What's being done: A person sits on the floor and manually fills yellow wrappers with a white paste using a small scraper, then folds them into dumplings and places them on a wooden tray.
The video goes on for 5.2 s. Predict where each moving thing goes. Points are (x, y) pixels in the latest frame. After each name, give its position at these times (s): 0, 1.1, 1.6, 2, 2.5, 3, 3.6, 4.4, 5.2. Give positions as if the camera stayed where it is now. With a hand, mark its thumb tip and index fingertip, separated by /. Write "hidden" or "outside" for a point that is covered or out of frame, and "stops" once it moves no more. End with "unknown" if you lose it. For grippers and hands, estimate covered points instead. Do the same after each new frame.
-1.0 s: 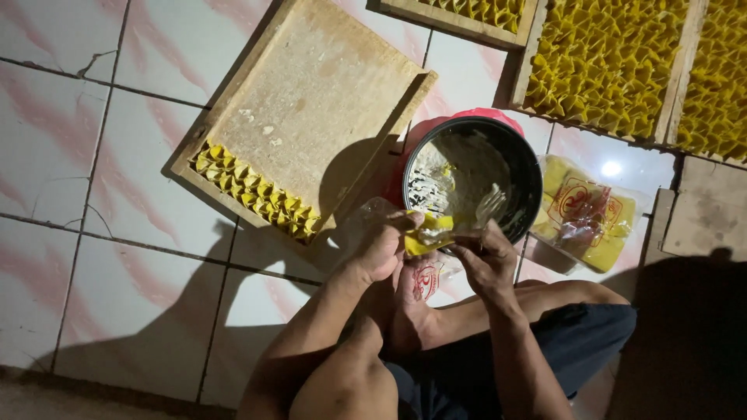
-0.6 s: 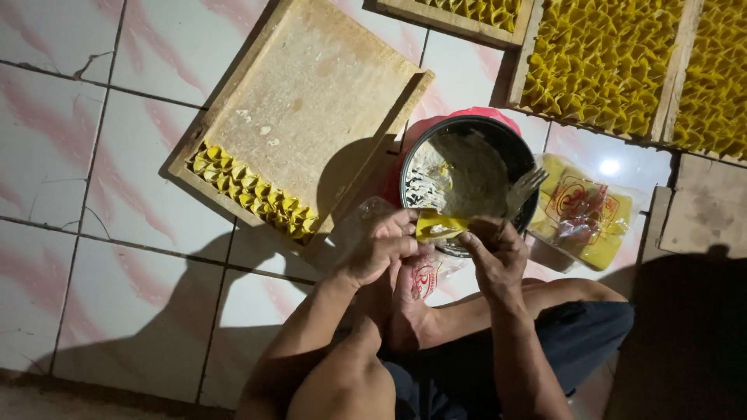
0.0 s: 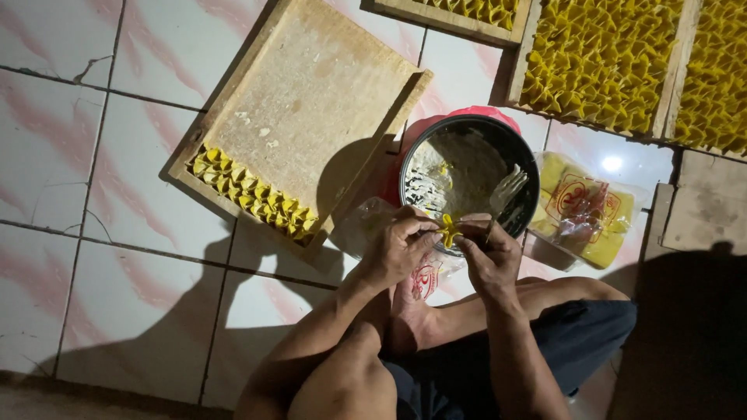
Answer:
metal fork: (501, 203) (486, 199) (473, 197) (459, 198) (477, 194) (466, 194) stops
yellow dumpling wrapper with filling: (448, 230) (432, 237) (427, 229) (431, 244) (337, 203) (314, 224) (308, 215) hidden (316, 217)
left hand: (441, 233)/(444, 229) (426, 240)/(426, 238) (413, 232)/(415, 229) (423, 240)/(433, 231) (329, 216)/(332, 209) (314, 227)/(309, 219) (315, 226)/(316, 221) (320, 217)/(321, 216) (370, 228)/(371, 237)
right hand: (451, 235)/(457, 224) (434, 240)/(454, 211) (446, 230)/(452, 216) (432, 237)/(438, 228) (454, 227)/(459, 212) stops

